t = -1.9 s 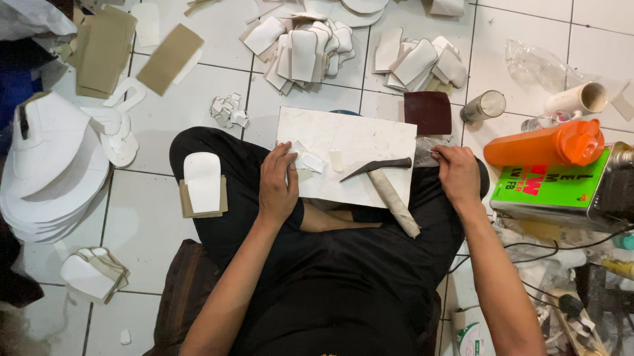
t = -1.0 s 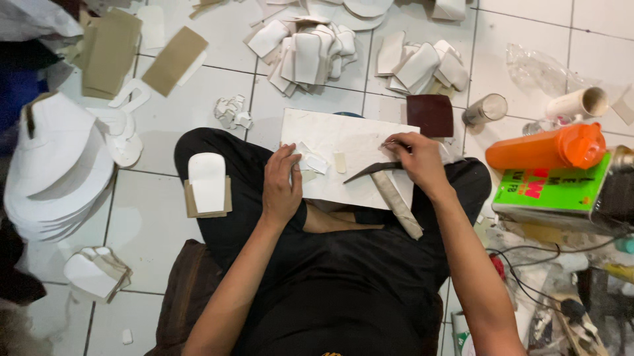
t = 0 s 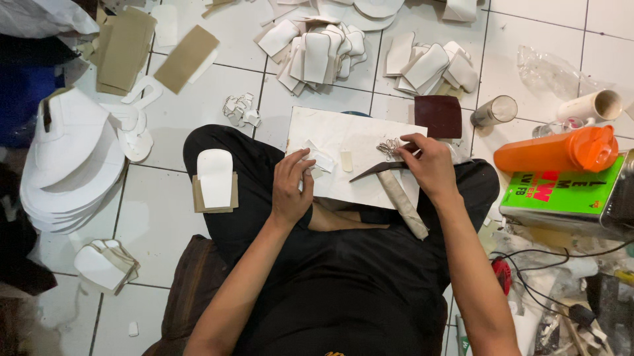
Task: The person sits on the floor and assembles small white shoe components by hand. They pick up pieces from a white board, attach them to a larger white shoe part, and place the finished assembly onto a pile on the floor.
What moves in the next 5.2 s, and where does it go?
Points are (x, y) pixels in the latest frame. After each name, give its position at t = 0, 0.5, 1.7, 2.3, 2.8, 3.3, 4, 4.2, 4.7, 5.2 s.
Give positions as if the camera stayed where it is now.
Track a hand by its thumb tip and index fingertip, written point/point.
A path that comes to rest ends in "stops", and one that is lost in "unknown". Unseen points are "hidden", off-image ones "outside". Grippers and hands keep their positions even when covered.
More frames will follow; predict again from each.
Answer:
hammer with cloth-wrapped handle: (395, 193) (396, 191) (443, 266) stops
small white strip: (347, 161) (347, 161) (340, 176) (380, 228) (369, 250) (368, 256) (382, 250) (377, 255) (386, 244) (381, 247)
single small metal ring: hidden hidden (399, 142) (391, 224) (385, 248) (385, 255) hidden hidden hidden hidden
left hand: (307, 169)/(315, 162) (305, 170)/(313, 164) (344, 176)/(346, 173) (384, 229)/(382, 227) (382, 249)/(379, 255) (379, 259)/(374, 257) (383, 255)/(388, 230) (381, 250)/(393, 244) (387, 248)/(388, 241) (383, 251)/(381, 241)
right hand: (396, 150)/(400, 140) (385, 197)/(399, 183) (397, 145)/(398, 137) (394, 230)/(403, 223) (384, 259)/(393, 253) (381, 265)/(382, 254) (384, 250)/(386, 251) (388, 248)/(393, 247) (393, 245)/(393, 244) (394, 236)/(390, 233)

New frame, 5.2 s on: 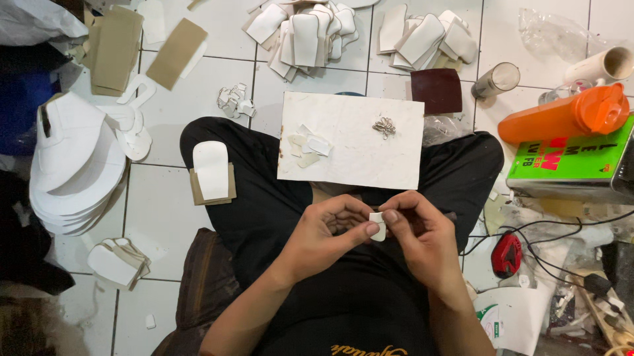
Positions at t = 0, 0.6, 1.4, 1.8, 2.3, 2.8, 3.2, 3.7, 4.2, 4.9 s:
small white strip: (377, 225) (380, 219) (372, 222) (371, 210) (377, 212) (378, 221) (379, 220) (377, 223) (375, 226) (371, 223)
left hand: (378, 228)/(376, 218) (367, 215)/(368, 213) (367, 221)/(367, 214) (361, 213)/(362, 213) (363, 217)/(363, 214) (366, 224)/(366, 221) (362, 224)/(363, 221) (371, 232)/(369, 221) (367, 233)/(368, 224) (364, 227)/(366, 222)
right hand: (389, 213)/(386, 210) (375, 219)/(374, 211) (371, 219)/(376, 212) (364, 227)/(371, 210) (367, 224)/(377, 219) (370, 234)/(378, 226) (370, 227)/(385, 235) (371, 233)/(383, 208) (372, 228)/(377, 215) (377, 224)/(382, 216)

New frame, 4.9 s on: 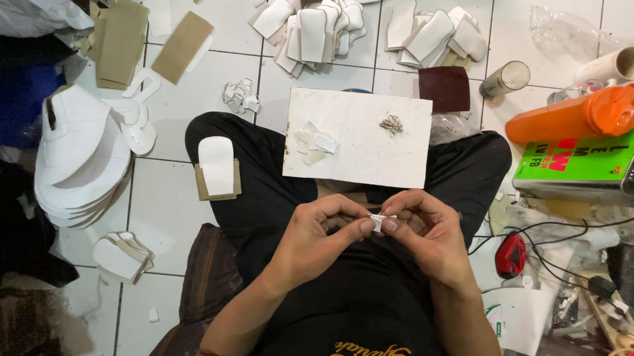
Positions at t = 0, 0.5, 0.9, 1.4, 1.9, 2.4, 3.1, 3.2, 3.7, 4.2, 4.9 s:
small white strip: (378, 222) (379, 221) (378, 219) (385, 218) (390, 221) (376, 219) (381, 217) (382, 219) (384, 229) (379, 238) (379, 224)
right hand: (384, 222)/(389, 214) (385, 225)/(393, 214) (372, 230)/(375, 212) (380, 219)/(381, 215) (387, 222)/(384, 220) (375, 226)/(401, 196) (373, 225)/(382, 192) (371, 224)/(374, 211) (375, 234)/(381, 222) (380, 242)/(384, 228) (377, 231)/(384, 220)

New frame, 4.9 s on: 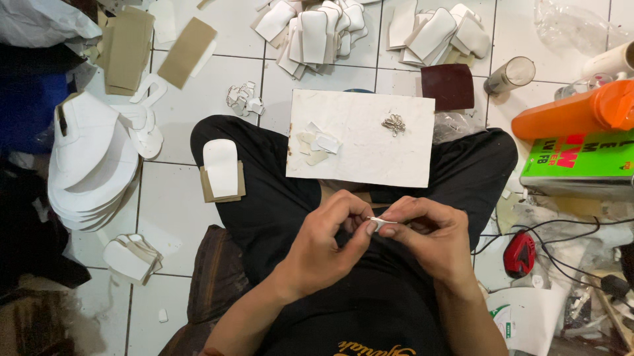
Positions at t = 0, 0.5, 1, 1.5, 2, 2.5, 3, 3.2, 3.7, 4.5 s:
small white strip: (379, 223) (390, 212) (369, 216) (384, 211) (370, 210) (370, 205) (371, 205) (378, 218) (385, 201) hidden
single small metal ring: hidden hidden (369, 216) (387, 206) (382, 208) (383, 206) (384, 205) (387, 222) hidden hidden
left hand: (375, 223)/(373, 222) (380, 214)/(379, 212) (367, 217)/(369, 214) (379, 214)/(377, 210) (386, 213)/(384, 203) (382, 206)/(379, 209) (381, 210)/(381, 204) (382, 223)/(381, 231) (385, 204)/(379, 197) (377, 175)/(375, 177)
right hand: (378, 230)/(385, 220) (389, 212)/(403, 204) (375, 219)/(390, 201) (392, 211)/(410, 202) (386, 208)/(387, 205) (390, 208)/(386, 206) (390, 206)/(389, 204) (401, 214)/(389, 179) (380, 211)/(384, 202) (407, 178)/(396, 173)

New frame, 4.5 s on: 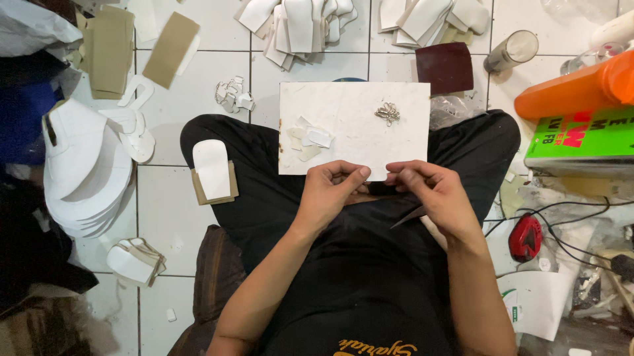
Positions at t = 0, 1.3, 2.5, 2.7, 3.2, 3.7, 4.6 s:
hammer with cloth-wrapped handle: (435, 229) (435, 229) (441, 233) (438, 232) (410, 167) (400, 160) (399, 163)
small white strip: hidden (379, 214) (373, 140) (371, 147) (373, 142) (368, 144) (369, 146)
left hand: (369, 170)/(367, 171) (381, 220)/(381, 214) (361, 137)/(372, 130) (376, 152)/(374, 137) (369, 146)/(370, 145) stops
right hand: (401, 171)/(390, 166) (386, 220)/(385, 212) (427, 229)/(452, 215) (421, 238)/(440, 222) (404, 166)/(394, 162) (391, 153)/(381, 166) (390, 161)/(388, 163)

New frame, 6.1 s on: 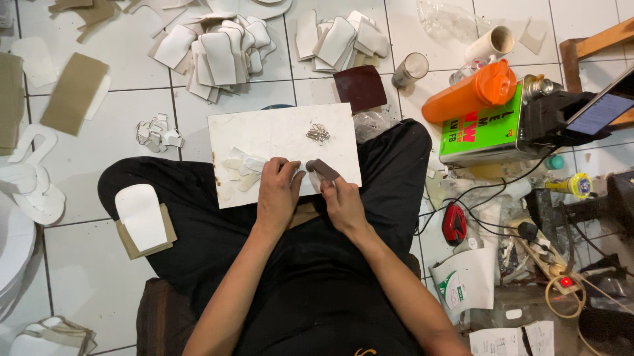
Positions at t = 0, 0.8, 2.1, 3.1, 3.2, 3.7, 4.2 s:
hammer with cloth-wrapped handle: (330, 184) (328, 179) (341, 195) stops
small white strip: (301, 170) (295, 168) hidden (159, 135) stops
left hand: (302, 172)/(298, 165) (295, 174)/(294, 169) (169, 147)/(170, 128) (179, 157)/(182, 147) (207, 170)/(210, 158) (238, 159)/(237, 149) (251, 167)/(251, 156)
right hand: (326, 181)/(323, 191) (319, 182)/(322, 192) (330, 198)/(338, 187) (325, 134)/(323, 125) (322, 130)/(315, 120) (310, 128)/(312, 123) (310, 126)/(312, 120)

